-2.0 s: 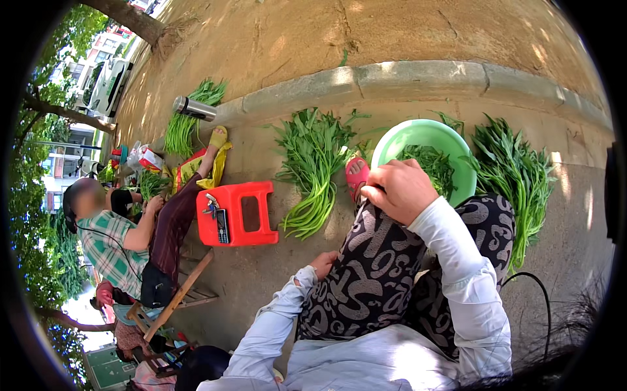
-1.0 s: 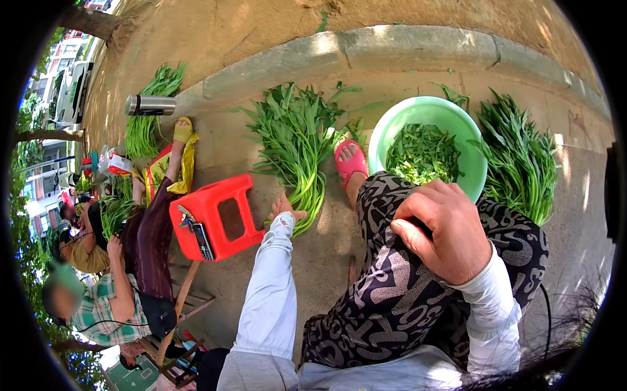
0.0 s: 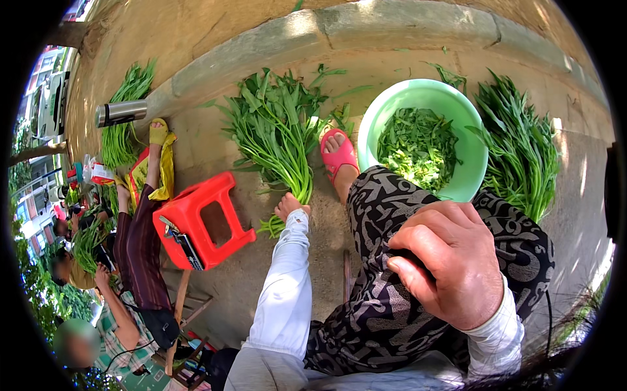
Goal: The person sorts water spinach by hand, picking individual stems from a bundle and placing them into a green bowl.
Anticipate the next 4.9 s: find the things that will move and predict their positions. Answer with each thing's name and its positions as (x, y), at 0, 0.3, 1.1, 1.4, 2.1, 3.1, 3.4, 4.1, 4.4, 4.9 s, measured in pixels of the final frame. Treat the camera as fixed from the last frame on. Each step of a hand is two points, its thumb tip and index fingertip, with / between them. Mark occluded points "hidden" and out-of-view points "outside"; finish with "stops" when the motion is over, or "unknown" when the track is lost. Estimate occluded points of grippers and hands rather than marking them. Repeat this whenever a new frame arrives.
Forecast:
bunch of water spinach: (279, 145) (281, 141) (266, 146) (226, 142) (487, 91) (434, 152) (381, 143) (460, 163) (462, 168) (453, 174)
left hand: (305, 206)/(291, 197) (309, 205)/(294, 199) (279, 204)/(275, 196) (233, 179)/(236, 165) (542, 219)/(533, 161) (453, 221)/(448, 178) (450, 202)/(433, 157) (486, 210)/(483, 177) (485, 220)/(486, 189) (479, 219)/(474, 187)
right hand: (402, 264)/(406, 247) (402, 268)/(404, 246) (400, 261)/(406, 244) (400, 253)/(409, 239) (505, 300)/(538, 148) (519, 229)/(516, 182) (539, 217)/(545, 168) (471, 244)/(514, 189) (479, 249)/(502, 195) (472, 246)/(484, 192)

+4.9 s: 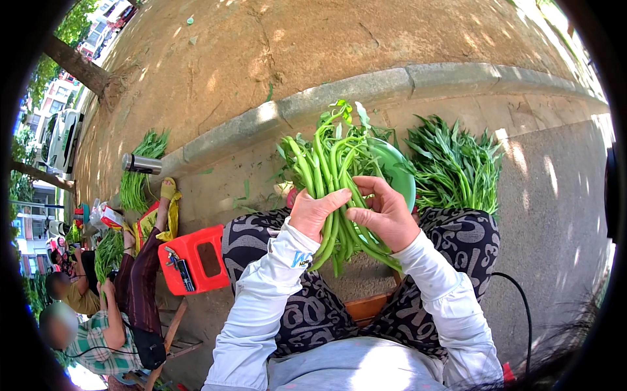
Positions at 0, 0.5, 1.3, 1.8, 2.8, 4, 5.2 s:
bunch of water spinach: (328, 174) (330, 178) (307, 174) (327, 175) (332, 169) (323, 173) (303, 172)
handful of water spinach stems: hidden hidden (389, 164) (377, 176) (373, 171) (383, 164) (374, 170)
left hand: (344, 192)/(344, 179) (346, 201)/(345, 187) (331, 194)/(328, 182) (353, 202)/(353, 185) (344, 190)/(346, 177) (326, 206)/(345, 198) (309, 190)/(322, 185)
right hand: (349, 212)/(354, 180) (354, 207)/(349, 198) (380, 176)/(372, 171) (362, 196)/(361, 188) (345, 210)/(351, 184) (358, 201)/(352, 185) (353, 217)/(345, 195)

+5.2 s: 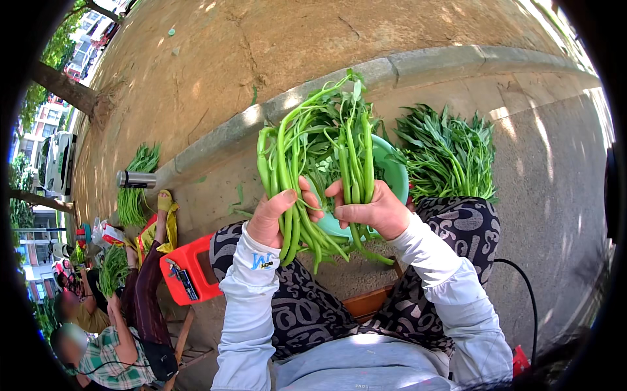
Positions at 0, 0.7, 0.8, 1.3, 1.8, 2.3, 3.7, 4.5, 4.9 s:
bunch of water spinach: (284, 174) (289, 173) (281, 172) (265, 169) (266, 168) (288, 168) (284, 172) (292, 177) (294, 174)
handful of water spinach stems: (357, 164) (365, 154) (369, 152) (369, 138) (392, 154) (369, 134) (379, 146) (343, 137) (369, 147)
left hand: (291, 191)/(306, 185) (290, 194)/(308, 187) (283, 192)/(300, 184) (281, 187)/(285, 175) (278, 183)/(283, 175) (307, 193)/(310, 184) (297, 186)/(302, 178) (308, 190)/(312, 182) (312, 190)/(314, 181)
right hand: (339, 215)/(329, 193) (347, 203)/(336, 186) (350, 198)/(341, 184) (354, 193)/(350, 187) (371, 173)/(368, 168) (353, 190)/(346, 167) (358, 185)/(356, 179) (347, 199)/(343, 189) (351, 189)/(349, 185)

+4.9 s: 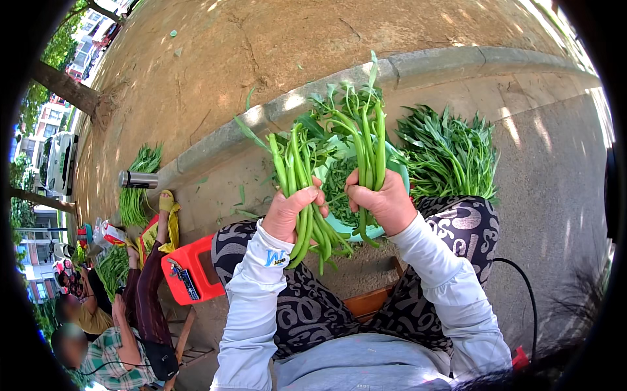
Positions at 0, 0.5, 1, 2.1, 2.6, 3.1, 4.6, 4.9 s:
bunch of water spinach: (295, 174) (295, 173) (298, 174) (299, 172) (301, 171) (304, 171) (301, 165) (307, 165)
handful of water spinach stems: (369, 147) (338, 141) (378, 149) (352, 144) (347, 143) (355, 143) (343, 141) (372, 146)
left hand: (313, 189)/(315, 180) (312, 188)/(316, 180) (317, 190)/(321, 181) (322, 191)/(322, 179) (326, 190)/(326, 178) (330, 193)/(330, 183) (332, 194)/(328, 178) (335, 192)/(329, 178)
right hand: (352, 189)/(350, 185) (344, 201)/(342, 192) (356, 182)/(355, 174) (348, 193)/(347, 188) (342, 200)/(339, 187) (350, 193)/(347, 187) (347, 199)/(345, 189) (357, 187)/(355, 180)

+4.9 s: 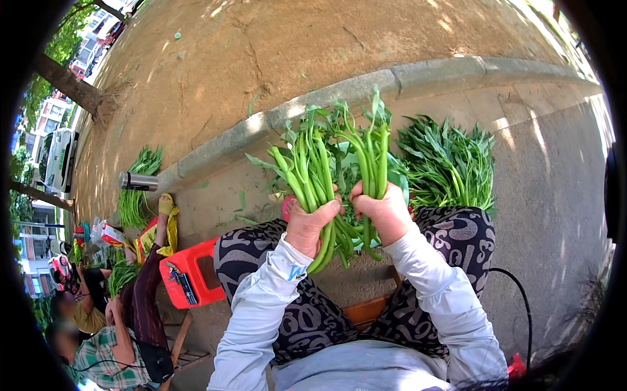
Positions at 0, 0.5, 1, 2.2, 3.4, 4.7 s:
bunch of water spinach: (309, 176) (306, 177) (296, 175) (310, 177) (311, 179) (321, 175)
handful of water spinach stems: (372, 158) (347, 153) (371, 158) (357, 167) (360, 166) (376, 168)
left hand: (335, 203)/(330, 189) (335, 203)/(333, 189) (322, 194)/(317, 182) (349, 214)/(343, 189) (340, 209)/(335, 191) (357, 219)/(348, 196)
right hand: (357, 199)/(355, 192) (343, 209)/(343, 197) (357, 187)/(354, 180) (345, 194)/(343, 179) (352, 195)/(352, 184) (358, 191)/(357, 191)

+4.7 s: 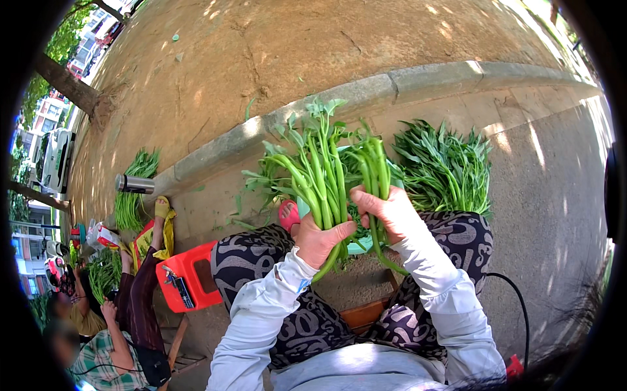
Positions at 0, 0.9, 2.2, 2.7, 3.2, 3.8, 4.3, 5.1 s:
bunch of water spinach: (319, 181) (317, 188) (319, 189) (281, 182) (314, 185) (284, 182) (324, 189) (300, 191)
handful of water spinach stems: (374, 174) (366, 171) (375, 176) (403, 163) (358, 176) (406, 166) (368, 178) (416, 163)
left hand: (355, 224)/(346, 202) (352, 226)/(348, 209) (332, 214)/(335, 200) (314, 204)/(308, 191) (332, 207)/(337, 197) (281, 187)/(305, 188) (340, 217)/(341, 206) (315, 210)/(315, 200)
right hand: (357, 197)/(356, 197) (353, 205)/(351, 190) (359, 204)/(355, 194) (378, 189)/(380, 180) (336, 220)/(335, 197) (384, 183)/(387, 179) (349, 206)/(349, 192) (393, 176)/(396, 171)

